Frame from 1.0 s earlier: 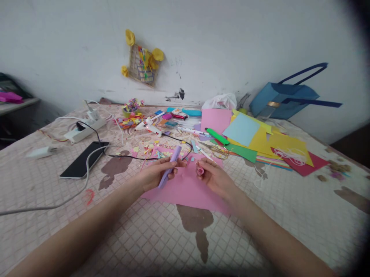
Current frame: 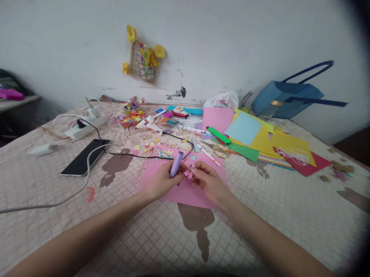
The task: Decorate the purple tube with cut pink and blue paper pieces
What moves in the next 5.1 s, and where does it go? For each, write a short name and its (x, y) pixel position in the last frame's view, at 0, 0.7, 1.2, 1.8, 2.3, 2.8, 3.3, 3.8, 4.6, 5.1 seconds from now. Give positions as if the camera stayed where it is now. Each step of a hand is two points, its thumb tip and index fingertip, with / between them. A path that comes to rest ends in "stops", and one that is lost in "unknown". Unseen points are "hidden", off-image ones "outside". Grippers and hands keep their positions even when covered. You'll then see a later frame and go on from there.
purple paper tube: (176, 165) (163, 163) (169, 169) (168, 169) (172, 175) (173, 181) (173, 185) (172, 183) (177, 171) (168, 156)
curled pink paper strip: (188, 173) (191, 168) (183, 170) (183, 172) (190, 166) (192, 170) (189, 172) (186, 170) (186, 171) (175, 169)
left hand: (186, 176)/(188, 172) (178, 158)/(175, 162) (186, 168)/(183, 171) (174, 152)/(180, 164) (180, 162)/(185, 166) (184, 167)/(188, 171) (185, 171)/(188, 170) (186, 168)/(187, 170) (184, 168)/(184, 169) (171, 159)/(173, 158)
right hand: (193, 170)/(194, 172) (200, 163)/(198, 173) (187, 177)/(183, 167) (192, 169)/(194, 172) (197, 167)/(195, 165) (198, 166)/(194, 164) (192, 169)/(193, 175) (188, 172)/(191, 180) (192, 169)/(192, 178) (188, 157)/(183, 158)

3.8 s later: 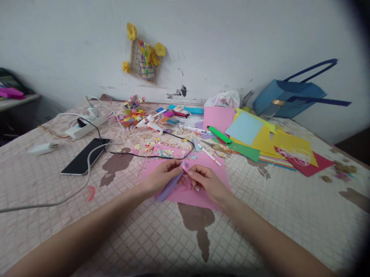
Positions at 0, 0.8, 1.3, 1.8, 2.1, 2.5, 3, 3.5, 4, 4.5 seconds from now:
purple paper tube: (172, 182) (177, 170) (169, 156) (143, 165) (144, 153) (143, 150) (136, 148) (137, 147) (136, 147) (142, 149)
curled pink paper strip: (187, 170) (187, 171) (176, 169) (157, 166) (153, 165) (154, 167) (147, 161) (146, 160) (146, 161) (149, 161)
white hot glue gun: (153, 122) (153, 122) (153, 122) (147, 122) (146, 116) (174, 132) (166, 146) (164, 146) (164, 147) (162, 126)
left hand: (187, 168)/(188, 169) (184, 168)/(184, 169) (171, 158)/(173, 157) (151, 153)/(154, 154) (147, 152)/(152, 151) (146, 151)/(150, 148) (140, 148)/(139, 146) (139, 148)/(139, 147) (138, 148)/(139, 146) (143, 151)/(144, 150)
right hand: (189, 172)/(192, 179) (192, 169)/(193, 177) (188, 157)/(184, 157) (152, 132)/(154, 126) (151, 123)/(152, 121) (175, 142)/(175, 142) (174, 151)/(178, 155) (172, 150)/(178, 155) (172, 150)/(178, 155) (166, 135)/(167, 132)

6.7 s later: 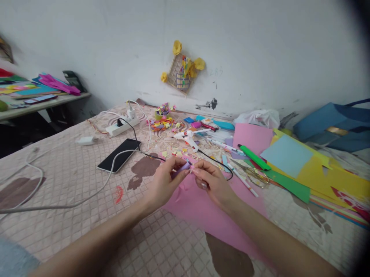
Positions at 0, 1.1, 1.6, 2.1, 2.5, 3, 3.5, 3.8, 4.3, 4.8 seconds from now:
purple paper tube: (183, 168) (180, 169) (187, 170) (222, 168) (222, 175) (211, 195) (217, 198) (215, 199) (222, 193) (226, 188)
curled pink paper strip: (188, 177) (186, 179) (191, 181) (227, 181) (228, 183) (227, 184) (233, 188) (234, 188) (243, 182) (251, 180)
left hand: (188, 171)/(187, 167) (185, 169)/(185, 169) (192, 170)/(192, 171) (228, 169)/(227, 169) (230, 175)/(224, 177) (229, 174)/(225, 178) (238, 182)/(231, 181) (235, 182)/(228, 182) (230, 187)/(229, 193) (228, 185)/(229, 190)
right hand: (194, 170)/(196, 174) (201, 167)/(200, 178) (223, 172)/(223, 188) (259, 177)/(253, 193) (249, 181)/(237, 184) (244, 182)/(235, 184) (239, 181)/(232, 178) (239, 181)/(234, 179) (247, 179)/(244, 178) (254, 176)/(243, 178)

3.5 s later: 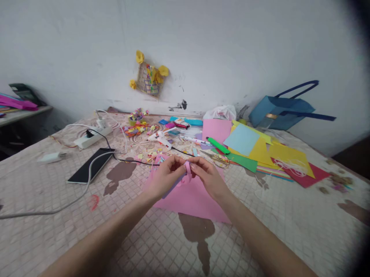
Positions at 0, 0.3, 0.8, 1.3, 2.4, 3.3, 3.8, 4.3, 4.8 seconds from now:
purple paper tube: (176, 181) (175, 182) (182, 177) (185, 172) (175, 163) (177, 163) (178, 162) (182, 165) (186, 168)
curled pink paper strip: (188, 171) (189, 171) (197, 165) (201, 162) (188, 160) (187, 163) (186, 163) (186, 165) (186, 168)
left hand: (189, 165)/(187, 166) (188, 166)/(186, 167) (187, 171)/(189, 176) (184, 169)/(187, 174) (176, 159)/(178, 161) (180, 165)/(180, 163) (179, 163)/(179, 163) (181, 165)/(183, 166) (186, 169)/(187, 171)
right hand: (192, 165)/(187, 163) (193, 165)/(190, 164) (199, 162)/(198, 162) (203, 158)/(196, 162) (196, 167)/(190, 163) (190, 172)/(186, 171) (190, 173)/(187, 167) (190, 173)/(191, 157) (188, 172)/(188, 160)

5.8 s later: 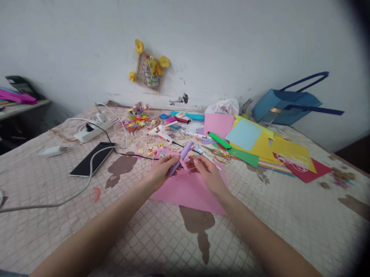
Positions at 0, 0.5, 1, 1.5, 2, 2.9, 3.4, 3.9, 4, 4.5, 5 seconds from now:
purple paper tube: (180, 158) (179, 157) (181, 158) (184, 161) (187, 164) (190, 158) stops
left hand: (180, 157)/(180, 162) (178, 156)/(178, 161) (181, 157)/(179, 161) (182, 158)/(181, 164) (184, 161)/(184, 166) (186, 165)/(188, 158) (187, 167)/(188, 164) (189, 168)/(188, 169) (188, 167)/(187, 169) stops
right hand: (195, 160)/(189, 159) (187, 170)/(187, 171) (187, 170)/(187, 171) (185, 170)/(188, 172) (184, 171)/(184, 166) (193, 164)/(192, 161) (191, 167)/(192, 160) (190, 168)/(192, 164) stops

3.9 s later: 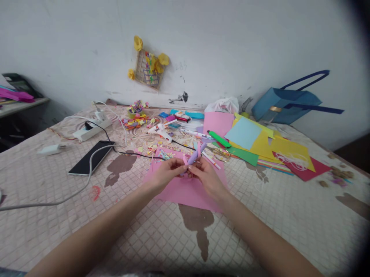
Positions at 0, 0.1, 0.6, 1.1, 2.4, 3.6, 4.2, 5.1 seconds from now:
purple paper tube: (194, 158) (194, 158) (192, 157) (191, 157) (142, 141) stops
curled pink paper strip: (186, 161) (186, 161) (186, 160) (186, 160) (142, 143) stops
white hot glue gun: (160, 131) (160, 131) (160, 131) (160, 131) (172, 116) (165, 137) (162, 140) (160, 152)
left hand: (188, 167)/(187, 168) (188, 166)/(187, 167) (188, 165)/(186, 167) (187, 164)/(185, 167) (140, 147)/(142, 149) stops
right hand: (189, 166)/(191, 163) (190, 166)/(191, 162) (189, 166)/(191, 164) (188, 167)/(190, 163) (174, 127)/(176, 129) (173, 148)/(178, 152) (171, 150)/(170, 152) (173, 156)/(169, 151)

